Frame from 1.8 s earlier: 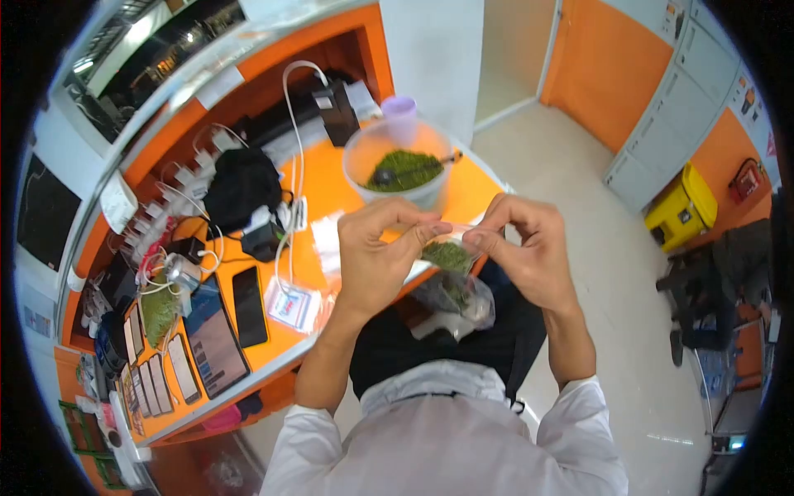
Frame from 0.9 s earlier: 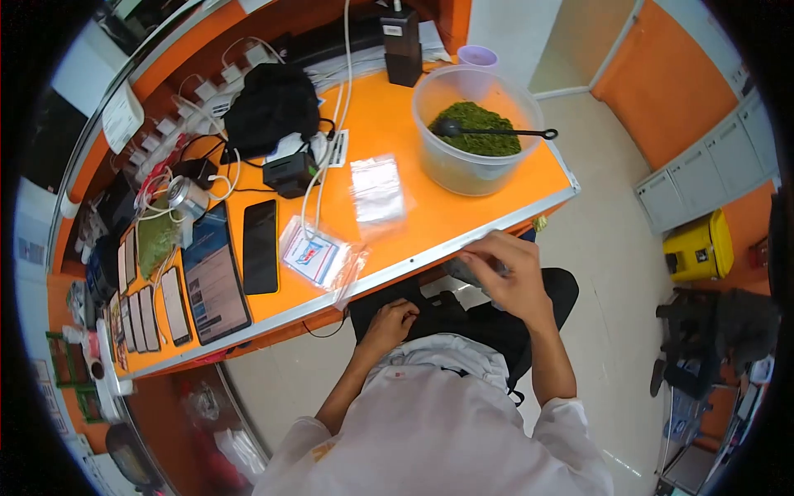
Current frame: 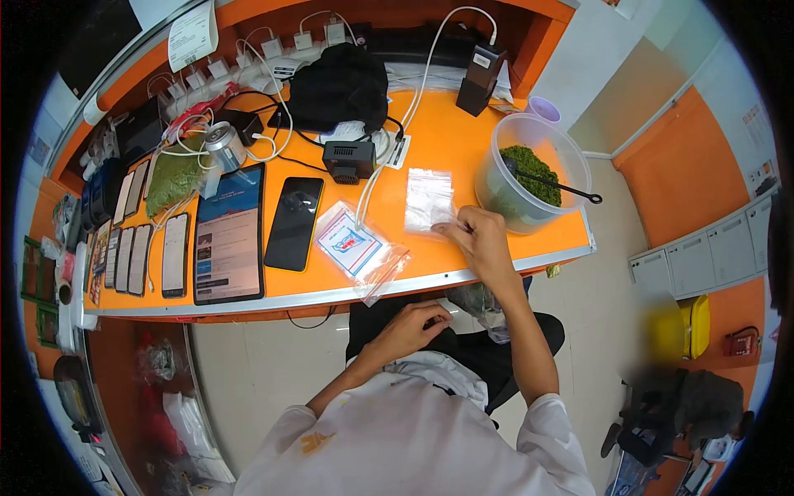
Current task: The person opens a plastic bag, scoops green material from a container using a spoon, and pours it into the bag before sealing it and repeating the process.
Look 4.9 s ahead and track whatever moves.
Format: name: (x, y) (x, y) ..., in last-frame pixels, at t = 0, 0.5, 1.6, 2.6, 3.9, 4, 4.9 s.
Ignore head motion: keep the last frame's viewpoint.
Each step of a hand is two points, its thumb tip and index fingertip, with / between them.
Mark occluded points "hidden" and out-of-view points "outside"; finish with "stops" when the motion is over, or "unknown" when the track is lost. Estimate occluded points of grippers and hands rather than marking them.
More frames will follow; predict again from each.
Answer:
small clear zip bag: (429, 210) (508, 297) (492, 315) (490, 318) (511, 327) (509, 326) (510, 314)
left hand: (445, 324)/(447, 319) (481, 301)/(490, 298) (492, 316)/(487, 318) (479, 311)/(469, 313) (497, 308)/(494, 310) (493, 307)/(493, 306) (506, 342)/(522, 289)
right hand: (436, 235)/(464, 238) (538, 275)/(526, 285) (489, 326)/(493, 310) (486, 312)/(493, 308) (514, 345)/(523, 322) (514, 345)/(524, 320) (531, 331)/(532, 313)

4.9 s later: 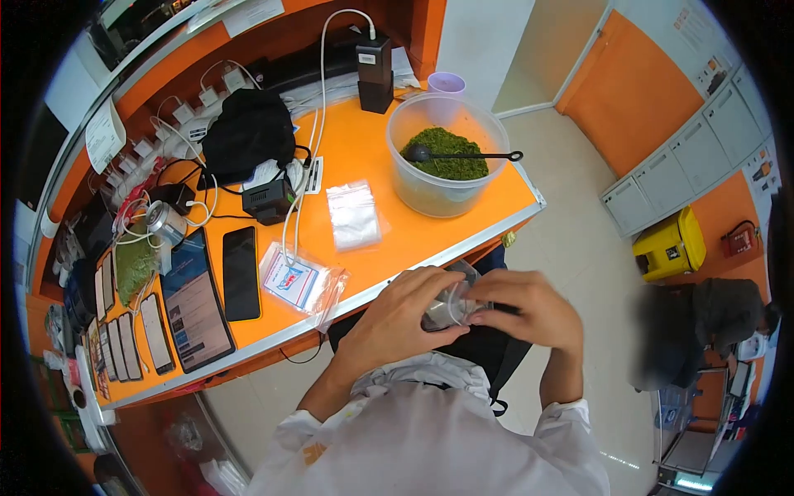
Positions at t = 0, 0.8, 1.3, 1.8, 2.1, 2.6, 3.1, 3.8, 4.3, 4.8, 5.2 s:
small clear zip bag: (449, 306) (433, 265) (442, 256) (418, 246) (398, 188) (435, 127) (455, 114) (451, 109) (455, 98) (441, 110) (447, 109)
black long-handled spoon: (462, 156) (487, 142) (490, 156) (491, 153) (504, 137) (511, 118) (478, 111) (484, 104) (511, 93) (495, 96) (508, 113)
left hand: (459, 333)/(458, 276) (455, 280)/(437, 231) (467, 265)/(443, 224) (440, 256)/(420, 212) (419, 207)/(398, 154) (441, 145)/(445, 91) (461, 138)/(466, 85) (467, 135)/(455, 98) (486, 116)/(465, 91) (473, 110)/(467, 105) (469, 132)/(452, 104)
right hand: (478, 317)/(474, 298) (499, 130)/(487, 133) (475, 172)/(466, 170) (500, 150)/(490, 153) (517, 137)/(512, 143) (524, 117)/(522, 124) (492, 109)/(490, 114) (496, 112)/(488, 103) (535, 92)/(526, 88) (527, 104)/(509, 87) (523, 137)/(508, 117)

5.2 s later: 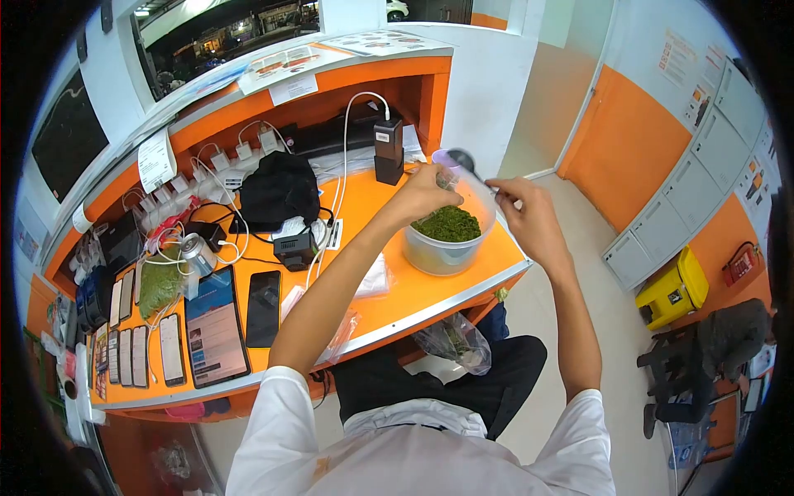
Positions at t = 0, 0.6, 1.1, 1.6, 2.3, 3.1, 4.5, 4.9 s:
small clear zip bag: (444, 182) (445, 186) (446, 181) (456, 199) (458, 199) (453, 199) (554, 233) (464, 334)
black long-handled spoon: (486, 184) (499, 196) (465, 227) stops
left hand: (460, 201)/(448, 178) (459, 205)/(444, 158) (459, 204)/(457, 150) (439, 187)/(439, 176) (443, 182)/(443, 173) (446, 180)/(447, 179) (442, 172)/(446, 179) (452, 189)/(453, 177)
right hand: (500, 202)/(488, 187) (509, 210)/(499, 194) (470, 180)/(463, 173) (483, 191)/(489, 191) (481, 180)/(489, 183) (465, 181)/(468, 183) (573, 222)/(570, 218) (473, 333)/(472, 328)

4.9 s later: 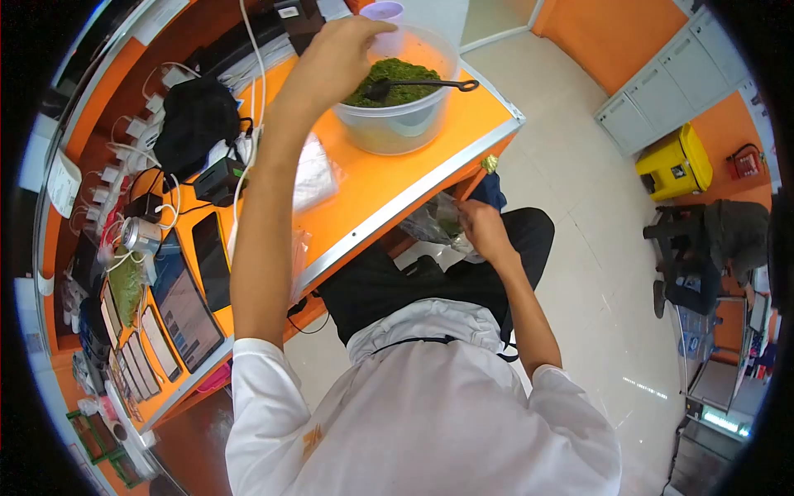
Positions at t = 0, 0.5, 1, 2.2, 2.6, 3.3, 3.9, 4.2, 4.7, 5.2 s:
small clear zip bag: hidden (310, 183) (314, 183) (442, 262) (443, 269) (441, 262) (443, 251) (442, 247) (447, 271) (405, 255)
left hand: (385, 37)/(385, 24) (380, 30)/(384, 8) (268, 203)/(267, 181) (443, 261)/(445, 259) (441, 266)/(440, 269) (435, 270)/(423, 274) (418, 239)/(426, 253) (421, 242)/(417, 240) (461, 299)/(457, 236) (429, 278)/(414, 217)
right hand: (463, 217)/(460, 210) (334, 205)/(328, 195) (336, 188)/(345, 187) (440, 275)/(442, 255) (448, 270)/(447, 267) (455, 264)/(460, 253) (459, 267)/(454, 248) (459, 268)/(458, 244) (460, 277)/(458, 262) (424, 60)/(435, 52)

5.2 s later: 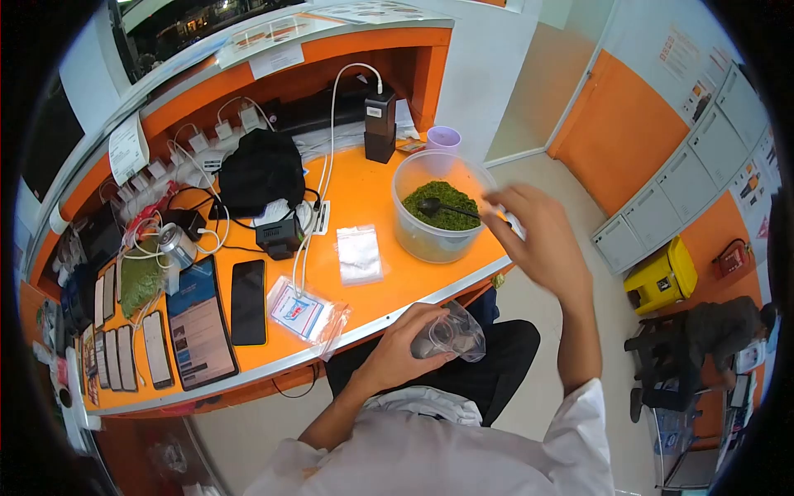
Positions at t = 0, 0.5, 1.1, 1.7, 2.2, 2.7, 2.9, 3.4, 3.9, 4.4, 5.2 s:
small clear zip bag: (437, 339) (435, 293) (442, 284) (400, 290) (393, 205) (435, 176) (442, 174) (461, 179) (455, 173) (450, 169) (426, 153)
black long-handled spoon: (463, 212) (458, 183) (465, 206) (487, 197) (501, 197) (516, 186) (512, 182) (464, 176) (471, 174) (497, 165) (469, 206)
left hand: (448, 359)/(447, 312) (456, 312)/(441, 261) (463, 293)/(443, 258) (424, 309)/(406, 263) (400, 235)/(388, 175) (431, 190)/(441, 145) (438, 192)/(444, 149) (460, 202)/(468, 154) (465, 203)/(462, 154) (470, 193)/(461, 157) (456, 165)/(441, 122)
right hand: (490, 212)/(496, 206) (478, 189)/(479, 188) (476, 204)/(471, 206) (496, 197)/(499, 201) (507, 199)/(516, 204) (523, 186)/(532, 193) (523, 180)/(531, 188) (482, 179)/(483, 176) (496, 180)/(490, 172) (532, 172)/(523, 162) (477, 175)/(479, 168)

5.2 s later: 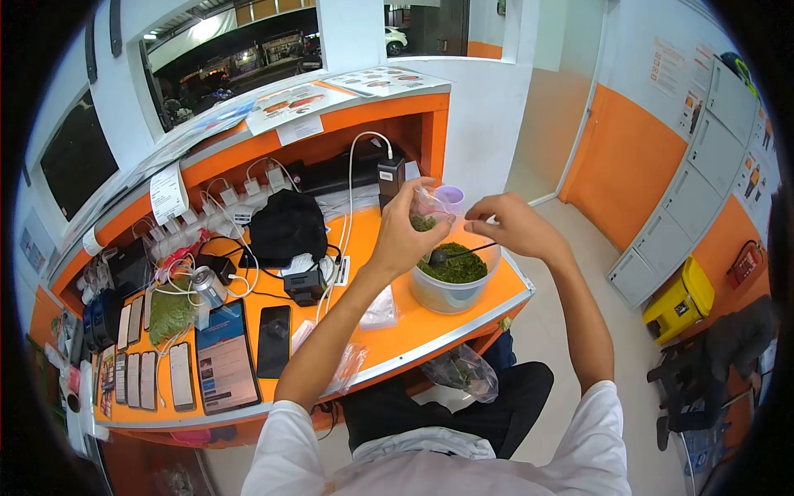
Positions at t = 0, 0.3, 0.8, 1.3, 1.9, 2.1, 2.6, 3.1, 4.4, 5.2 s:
small clear zip bag: (426, 212) (433, 211) (453, 248) (465, 265) (484, 364) (486, 379) hidden hidden hidden hidden
small clear zip bag: hidden hidden hidden hidden hidden hidden (376, 304) (376, 304) (470, 359) (458, 376)
left hand: (450, 220)/(437, 185) (454, 220)/(428, 180) (446, 223)/(444, 225) (467, 246)/(466, 241) (482, 347)/(487, 343) (465, 376)/(473, 355) (419, 395)/(422, 392) (420, 396)/(423, 390) (447, 369)/(452, 371) (454, 378)/(452, 379)
right hand: (470, 228)/(472, 221) (452, 212)/(449, 213) (479, 232)/(479, 231) (486, 249)/(482, 247) (507, 354)/(503, 349) (494, 372)/(493, 367) (450, 378)/(451, 375) (385, 333)/(385, 327) (495, 350)/(496, 350) (459, 376)/(461, 373)

